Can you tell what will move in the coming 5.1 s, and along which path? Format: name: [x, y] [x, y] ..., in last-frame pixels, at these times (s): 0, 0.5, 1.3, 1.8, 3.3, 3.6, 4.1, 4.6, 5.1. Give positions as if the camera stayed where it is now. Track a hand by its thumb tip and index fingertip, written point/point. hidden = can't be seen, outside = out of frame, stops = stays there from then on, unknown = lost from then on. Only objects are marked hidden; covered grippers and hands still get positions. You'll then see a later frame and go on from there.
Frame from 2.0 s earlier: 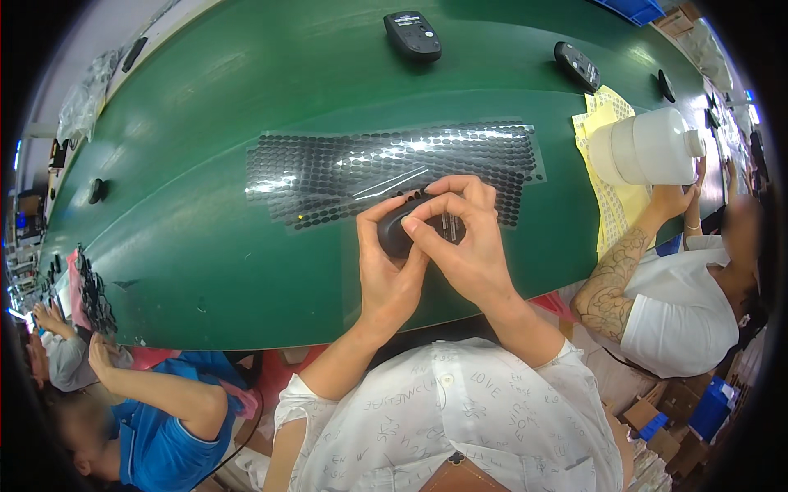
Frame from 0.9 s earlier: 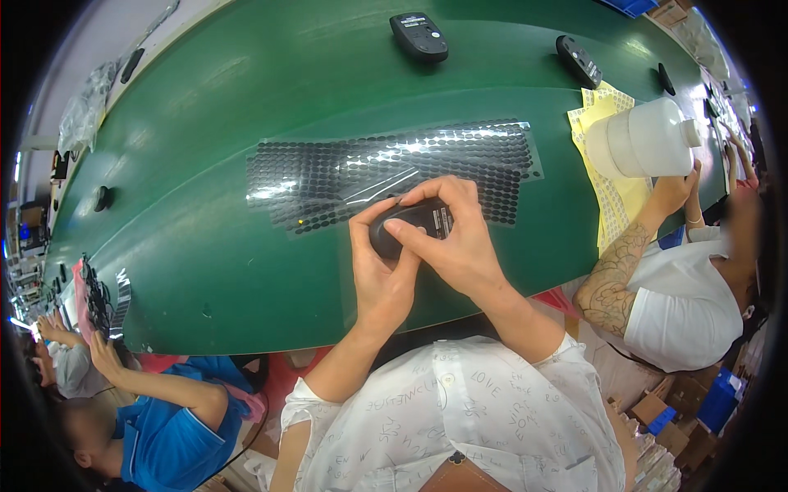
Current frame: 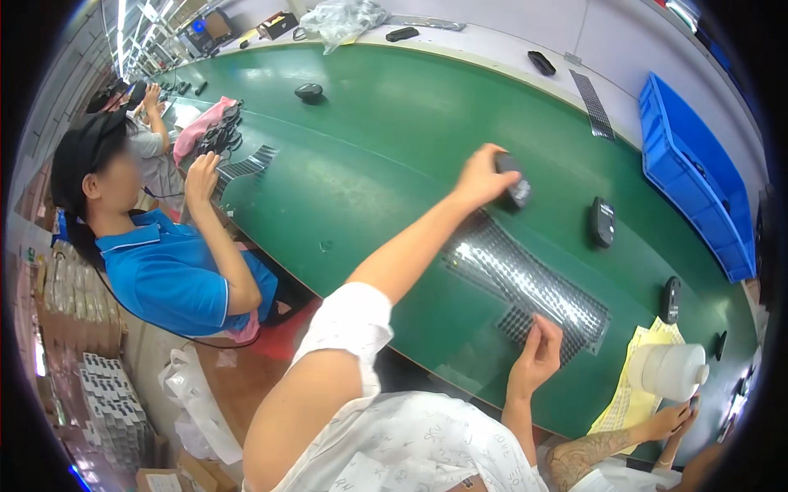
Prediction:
black computer mouse: [512, 180] [597, 230] stops
black computer mouse: [309, 92] [309, 92] [432, 106] [485, 332] [475, 350] [479, 341] [499, 336] stops
clear sheet of black adhesive pads: [522, 321] [524, 325] [538, 322] [529, 345] [525, 315] [523, 315] [536, 315] stops
left hand: [518, 176]/[505, 155] [299, 95]/[289, 94] [421, 94]/[428, 95] [483, 340]/[503, 316] [492, 358]/[518, 338] [495, 353]/[514, 333] [509, 345]/[518, 315] [510, 349]/[523, 314] [512, 348]/[524, 314]
right hand: [538, 328]/[539, 318] [540, 350]/[538, 340] [540, 338]/[542, 324] [544, 358]/[548, 341] [524, 344]/[533, 336] [525, 339]/[533, 332] [530, 337]/[534, 337] stops

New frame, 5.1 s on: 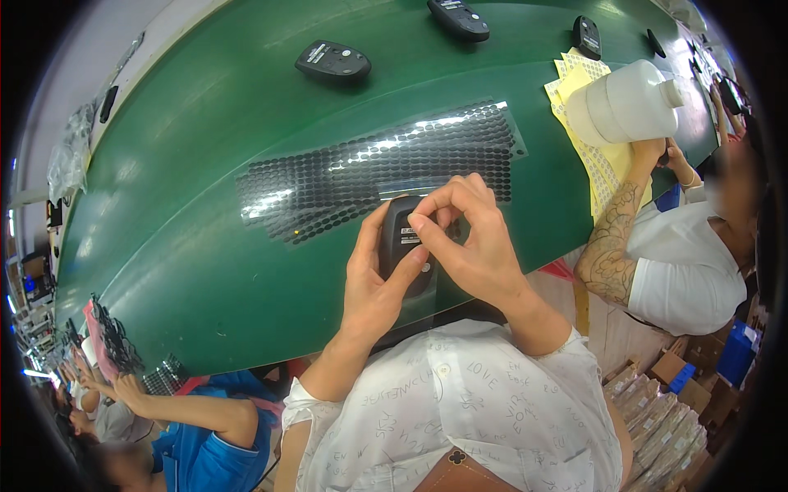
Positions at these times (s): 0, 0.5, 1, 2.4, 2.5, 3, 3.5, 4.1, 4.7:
black computer mouse: [405, 244] [408, 245] [409, 249] [412, 251] [413, 252] [413, 266] [407, 291] [403, 277] [393, 277]
clear sheet of black adhesive pads: [406, 194] [407, 193] [407, 197] [410, 196] [409, 198] [429, 213] [414, 246] [414, 245] [408, 240]
left hand: [424, 250]/[402, 203] [425, 250]/[401, 206] [425, 253]/[400, 207] [427, 255]/[407, 212] [427, 256]/[408, 211] [423, 292]/[411, 230] [412, 305]/[425, 264] [395, 293]/[418, 260] [392, 290]/[411, 254]
right hand: [418, 224]/[422, 222] [414, 222]/[420, 220] [413, 225]/[420, 222] [414, 216]/[425, 204] [414, 218]/[425, 205] [451, 227]/[454, 209] [441, 250]/[435, 237] [444, 256]/[451, 247] [437, 247]/[448, 248]

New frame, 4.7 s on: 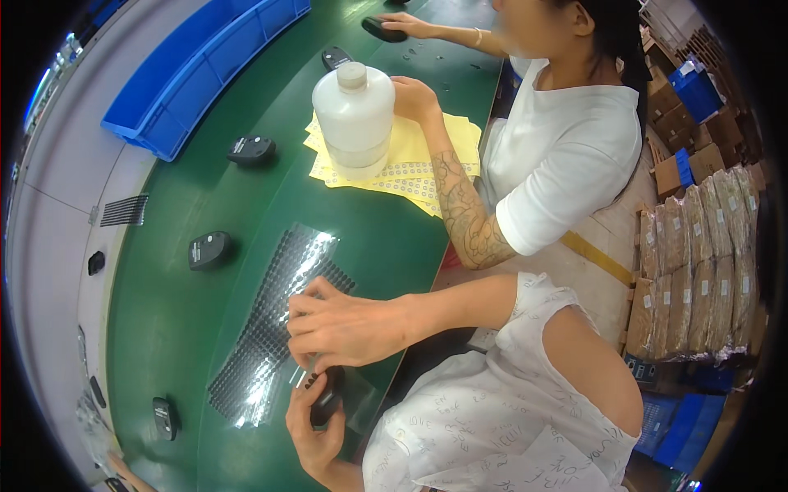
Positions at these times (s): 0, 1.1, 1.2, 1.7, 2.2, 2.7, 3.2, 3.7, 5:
black computer mouse: [326, 399] [325, 380] [325, 370] [286, 368] [298, 381] [302, 370] [309, 363] stops
clear sheet of black adhesive pads: [307, 375] [306, 343] [299, 342] [285, 338] [295, 351] [275, 345] stops
left hand: [338, 405]/[321, 379] [346, 385]/[307, 364] [346, 375]/[306, 354] [290, 370]/[271, 354] [315, 370]/[282, 353] [305, 366]/[288, 346] [314, 362]/[299, 345] stops
right hand: [321, 369]/[327, 364] [316, 349]/[313, 345] [317, 336]/[315, 332] [298, 369]/[300, 359] [282, 343]/[281, 336] [292, 368]/[292, 361] [297, 360]/[296, 354] stops

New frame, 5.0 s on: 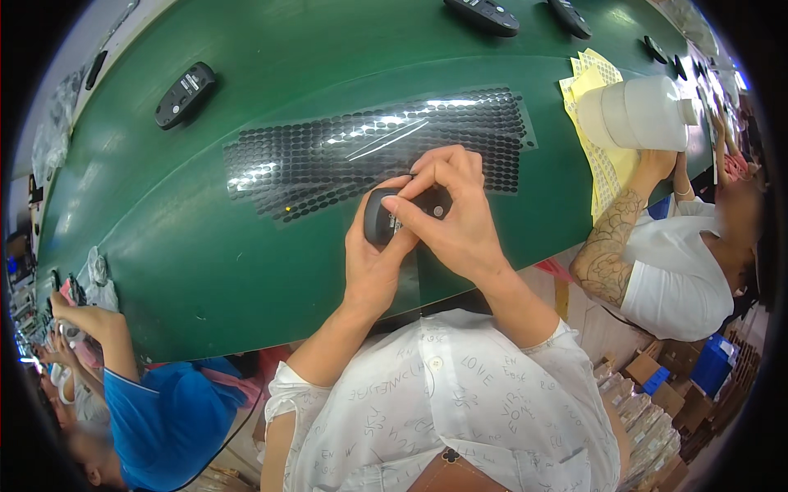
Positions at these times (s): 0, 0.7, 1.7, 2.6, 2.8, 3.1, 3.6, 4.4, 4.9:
black computer mouse: [405, 214] [309, 231] [409, 283] [403, 271] [401, 271] [385, 234] [395, 237] stops
clear sheet of black adhesive pads: [399, 162] [444, 180] [421, 216] [402, 209] [395, 208] [423, 201] [404, 182] [399, 180] [398, 178]
left hand: [418, 220]/[404, 183] [295, 232]/[294, 196] [412, 304]/[424, 242] [408, 300]/[416, 243] [403, 296]/[413, 236] [402, 252]/[383, 188] [416, 239]/[400, 190] stops
right hand: [399, 199]/[409, 191] [470, 168]/[467, 149] [445, 214]/[441, 197] [430, 228]/[430, 225] [424, 224]/[421, 217] [439, 186]/[444, 181] [421, 203]/[426, 199] [420, 210]/[424, 204] [421, 196]/[423, 186]

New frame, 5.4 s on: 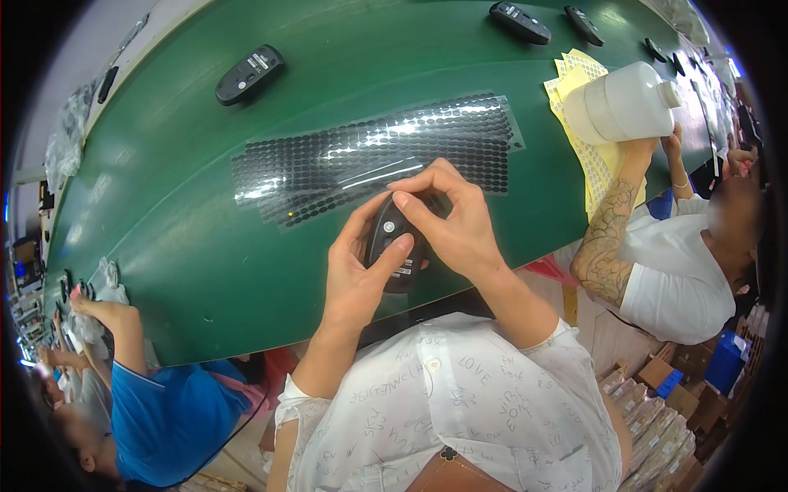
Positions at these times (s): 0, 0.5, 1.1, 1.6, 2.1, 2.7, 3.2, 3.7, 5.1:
black computer mouse: [396, 240] [395, 238] [390, 243] [396, 282] [403, 285] [376, 219] [379, 213] [393, 213] [394, 213]
clear sheet of black adhesive pads: [389, 181] [386, 179] [392, 183] [387, 233] [389, 234] [390, 176] [379, 164] stops
left hand: [414, 239]/[396, 195] [409, 235]/[388, 191] [401, 249]/[386, 200] [403, 296]/[419, 249] [408, 304]/[435, 265] [387, 217]/[363, 178] [391, 210]/[359, 174] [396, 209]/[368, 190] [405, 207]/[370, 189]
right hand: [401, 198]/[395, 189] [398, 203]/[393, 187] [427, 192]/[413, 173] [420, 227]/[411, 214] [415, 245]/[410, 240] [418, 204]/[424, 194] [395, 207]/[398, 199] [380, 210]/[388, 206] [380, 213]/[388, 209]

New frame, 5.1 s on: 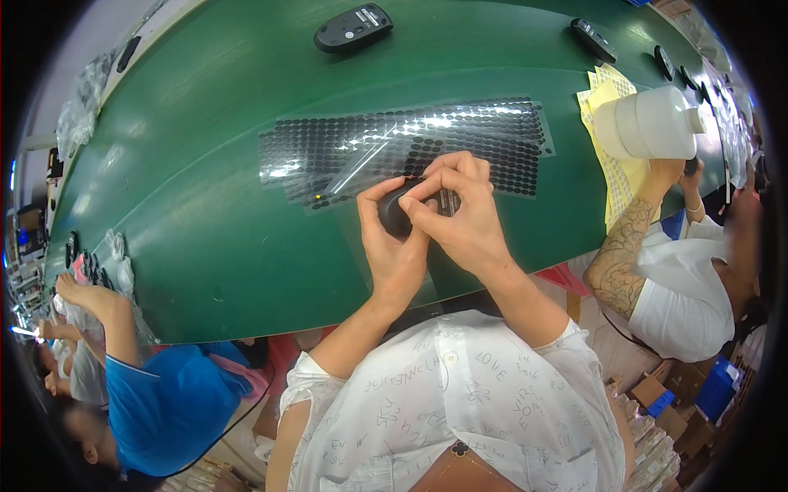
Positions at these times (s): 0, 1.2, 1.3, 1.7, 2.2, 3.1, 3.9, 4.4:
black computer mouse: [419, 208] [414, 207] [414, 207] [415, 209] [427, 229] [374, 23] [384, 26] [384, 26]
clear sheet of black adhesive pads: [406, 161] [401, 161] [401, 161] [402, 159] [456, 168] [472, 196] [469, 198] [469, 201]
left hand: [430, 203]/[397, 181] [421, 205]/[391, 181] [421, 206]/[391, 182] [426, 207]/[394, 181] [438, 233]/[417, 199] [359, 7]/outside outside unknown
right hand: [406, 207]/[413, 203] [403, 206]/[415, 195] [403, 206]/[415, 198] [402, 206]/[416, 195] [452, 174]/[468, 140] [489, 187]/[487, 173] stops

